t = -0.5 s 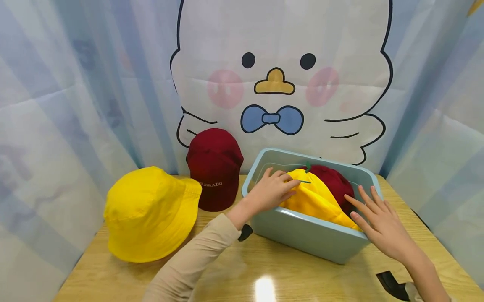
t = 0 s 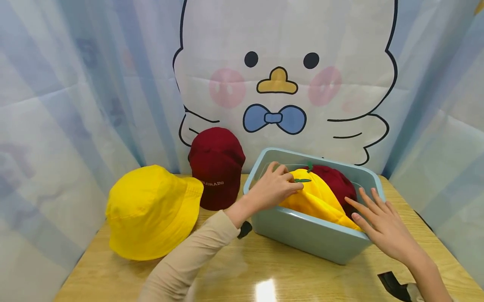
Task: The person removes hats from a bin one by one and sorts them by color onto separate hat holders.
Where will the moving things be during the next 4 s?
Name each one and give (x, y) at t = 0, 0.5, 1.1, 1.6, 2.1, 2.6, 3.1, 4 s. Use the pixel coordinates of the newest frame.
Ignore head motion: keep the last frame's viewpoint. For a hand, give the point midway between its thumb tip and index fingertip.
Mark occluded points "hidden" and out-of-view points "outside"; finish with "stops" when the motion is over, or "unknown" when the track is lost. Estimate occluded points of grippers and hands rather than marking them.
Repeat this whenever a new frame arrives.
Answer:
yellow bucket hat with green sprout: (313, 196) (304, 186) (200, 157) (131, 140) (125, 146) (130, 141) (132, 152) (148, 201)
left hand: (299, 190) (288, 149) (199, 114) (117, 91) (102, 102) (110, 94) (104, 111) (133, 165)

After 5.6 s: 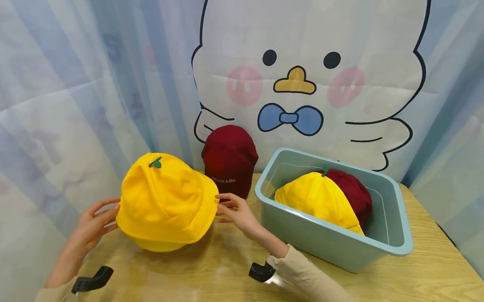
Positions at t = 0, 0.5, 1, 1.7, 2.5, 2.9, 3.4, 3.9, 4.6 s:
right hand: (218, 201) (209, 204) (209, 211) (221, 213) (324, 206) (370, 205) stops

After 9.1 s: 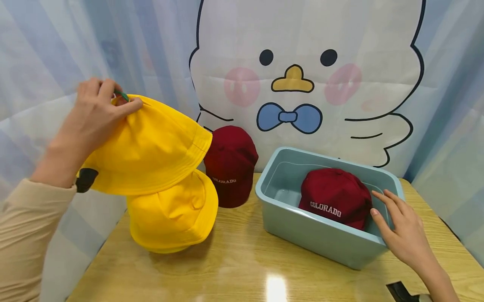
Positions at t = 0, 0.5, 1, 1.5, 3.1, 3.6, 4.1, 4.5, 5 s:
yellow bucket hat with green sprout: (148, 148) (154, 151) (151, 137) (147, 154) (159, 190) (156, 180) (152, 170) (163, 201) (166, 205)
left hand: (131, 103) (150, 111) (128, 89) (139, 118) (147, 148) unknown
right hand: (371, 200) (372, 201) (372, 201) (363, 205) (365, 204) stops

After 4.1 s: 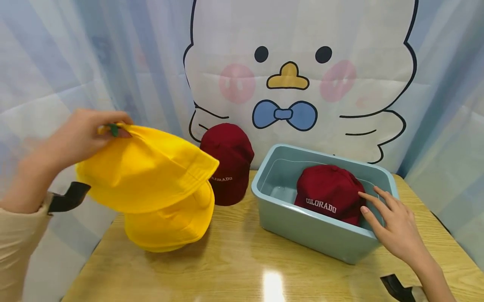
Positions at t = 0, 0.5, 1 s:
yellow bucket hat with green sprout: (147, 169) (158, 200) (162, 204)
left hand: (129, 135) (147, 166) (162, 167)

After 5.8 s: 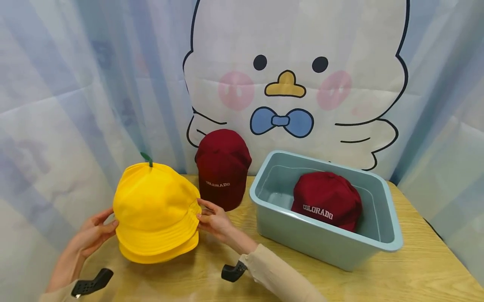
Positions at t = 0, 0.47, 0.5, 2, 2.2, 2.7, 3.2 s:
right hand: (199, 206) (206, 204) (208, 204) (373, 202) (373, 202) (363, 204) (360, 206)

